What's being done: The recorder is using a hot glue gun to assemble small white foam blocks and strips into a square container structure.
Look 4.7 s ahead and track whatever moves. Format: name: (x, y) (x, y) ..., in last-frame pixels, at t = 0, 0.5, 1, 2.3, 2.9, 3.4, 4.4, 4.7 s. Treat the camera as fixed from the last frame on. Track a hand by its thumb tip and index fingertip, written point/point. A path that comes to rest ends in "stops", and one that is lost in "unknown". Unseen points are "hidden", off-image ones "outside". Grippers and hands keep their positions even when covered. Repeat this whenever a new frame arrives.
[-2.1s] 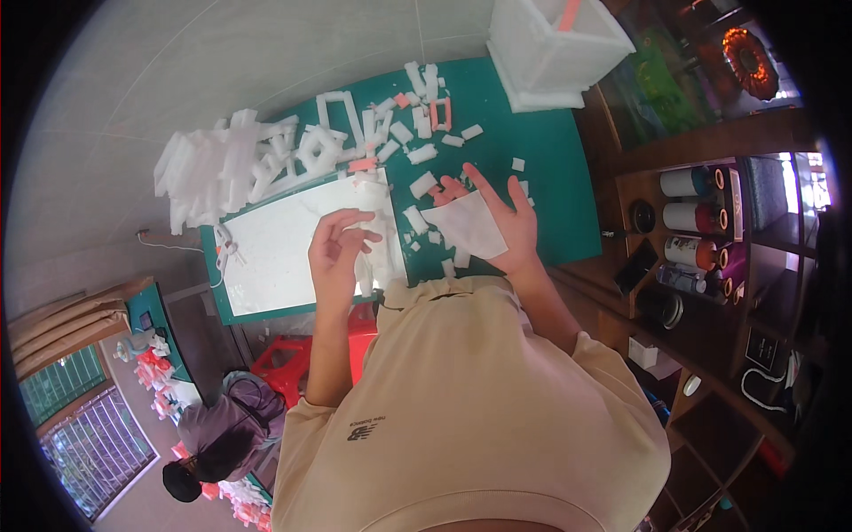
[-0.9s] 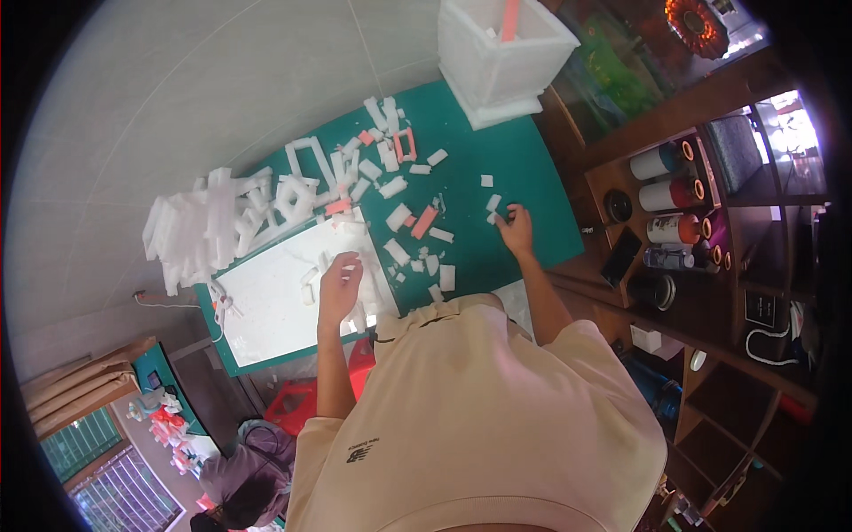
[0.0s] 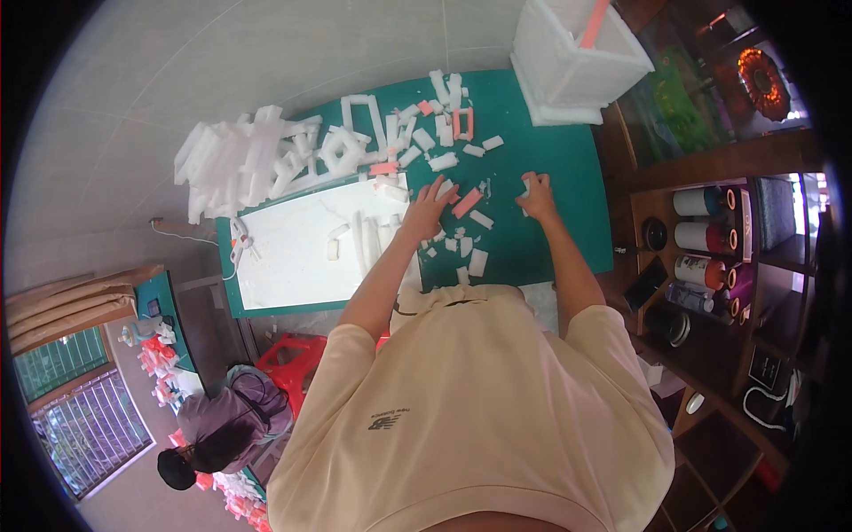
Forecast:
bunch of white foam scraps: (465, 245) (465, 245) (465, 245) (487, 249) (526, 241) stops
left hand: (436, 223)/(451, 190) (433, 238)/(443, 213) (434, 245)/(443, 219) (470, 242)/(473, 237) (455, 285)/(458, 267) (437, 262)/(435, 243) (439, 261)/(447, 255) (454, 249)/(455, 236)
right hand: (520, 200)/(526, 181) (483, 229)/(485, 208) (490, 240)/(489, 221) (507, 252)/(519, 229) (500, 249)/(499, 227) (475, 252)/(469, 230) (456, 251)/(463, 244) (468, 233)/(464, 235)

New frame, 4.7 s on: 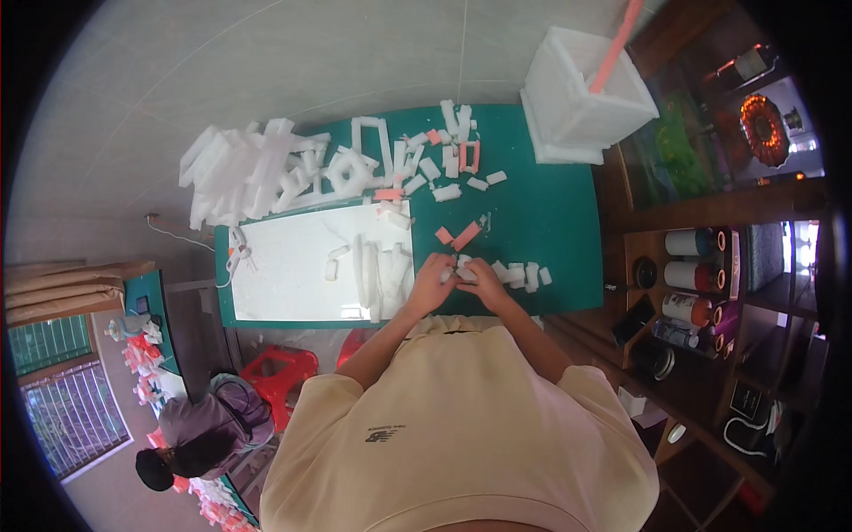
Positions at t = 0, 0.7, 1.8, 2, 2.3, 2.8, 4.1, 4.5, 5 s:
bunch of white foam scraps: (519, 274) (519, 274) (512, 274) (509, 277) (509, 277) (509, 277) (496, 278) (507, 283) (508, 278)
left hand: (452, 280)/(454, 267) (491, 274)/(492, 245) (400, 224)/(403, 203) (397, 225)/(401, 206) (389, 228)/(393, 211) (405, 227)/(403, 204) (475, 276)/(478, 251) (490, 291)/(507, 269) (481, 282)/(491, 255)
right hand: (466, 265)/(462, 266) (482, 232)/(462, 234) (518, 281)/(533, 260) (529, 271)/(542, 251) (535, 250)/(544, 230) (537, 276)/(545, 262) (512, 285)/(516, 270) (511, 284)/(513, 268) (528, 280)/(528, 271)

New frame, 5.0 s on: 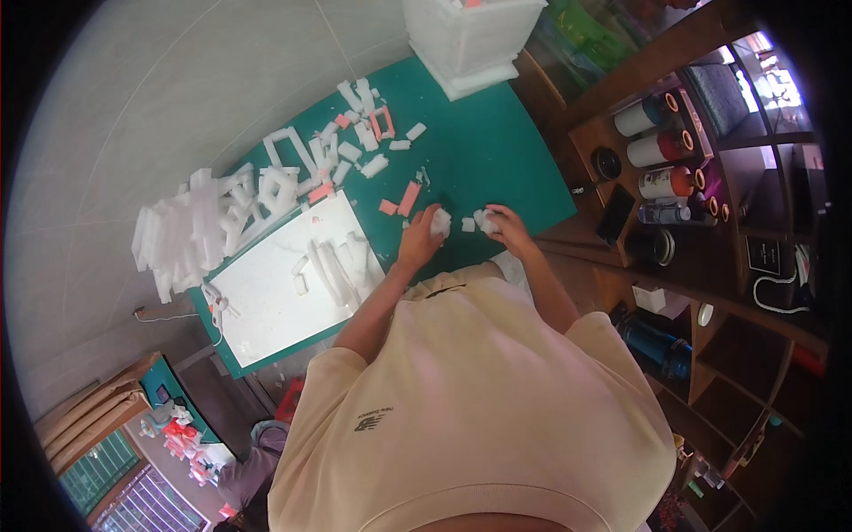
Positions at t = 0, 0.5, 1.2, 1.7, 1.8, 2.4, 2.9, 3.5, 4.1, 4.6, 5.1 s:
bunch of white foam scraps: (466, 222) (462, 222) (456, 227) (445, 228) (442, 228) (445, 242) (444, 237) (477, 214) (444, 205) (448, 205) (437, 204)
pink foam strip: (321, 192) (321, 192) (321, 192) (321, 192) (321, 192) (321, 192) (321, 192) (321, 192) (324, 194) (349, 196) (379, 199)
left hand: (441, 236)/(439, 207) (449, 233)/(442, 200) (447, 242)/(452, 213) (448, 244)/(441, 215) (445, 242)/(435, 214) (448, 249)/(439, 214) (450, 258)/(440, 214) (381, 213)/(367, 197) (327, 202)/(325, 191) (391, 206)/(384, 200) (397, 206)/(389, 201)
right hand: (489, 216)/(486, 208) (479, 215)/(479, 208) (466, 239)/(465, 208) (454, 243)/(447, 211) (451, 242)/(446, 211) (441, 236)/(442, 221) (444, 241)/(442, 214) (477, 218)/(479, 195) (455, 220)/(465, 185) (465, 213)/(473, 179) (473, 196)/(479, 164)

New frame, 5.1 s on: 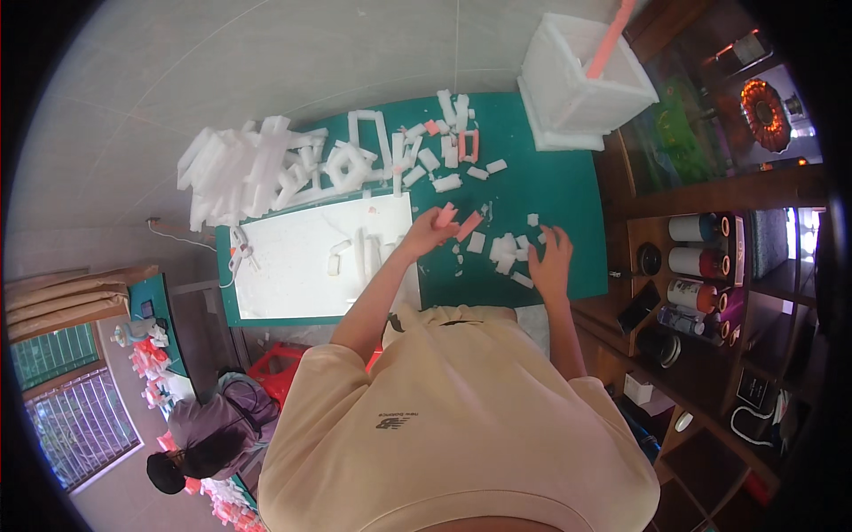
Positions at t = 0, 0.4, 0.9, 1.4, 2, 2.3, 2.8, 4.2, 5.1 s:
long pink foam block: (469, 226) (469, 226) (469, 226) (469, 226) (469, 226) (469, 226) (475, 224) hidden (435, 256)
short pink foam block: (449, 218) (475, 235) (480, 251) (472, 248) (487, 241) (490, 237) (504, 237) (535, 246) (456, 244)
pink foam strip: (443, 217) (469, 234) (471, 255) (462, 259) (440, 246) (449, 242) hidden hidden (433, 244)
small pink foam cube: (431, 126) (431, 126) (431, 126) (431, 126) (431, 126) (431, 126) (431, 126) (434, 124) (437, 235)
left hand: (457, 230)/(450, 221) (470, 258)/(476, 232) (461, 272)/(475, 248) (457, 273)/(462, 256) (438, 260)/(439, 251) (446, 255)/(446, 247) (472, 234)/(463, 225) (436, 132)/(427, 128) (444, 239)/(455, 233)
right hand: (529, 248)/(545, 222) (482, 234)/(479, 225) (482, 246)/(477, 241) (470, 253)/(466, 250) (495, 243)/(485, 226) (496, 239)/(488, 224) (508, 233)/(501, 223) (536, 246)/(534, 235) (479, 265)/(472, 235)

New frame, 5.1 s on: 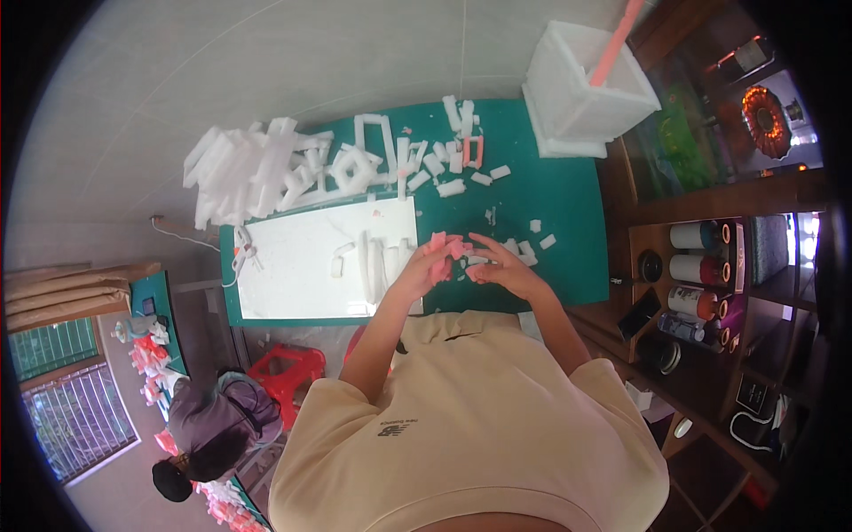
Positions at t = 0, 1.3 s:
long pink foam block: (438, 259) (435, 300)
short pink foam block: (459, 249) (453, 285)
pink foam strip: (437, 247) (433, 285)
left hand: (447, 244)/(459, 238) (441, 284)/(454, 275)
right hand: (482, 269)/(475, 240) (463, 286)/(459, 265)

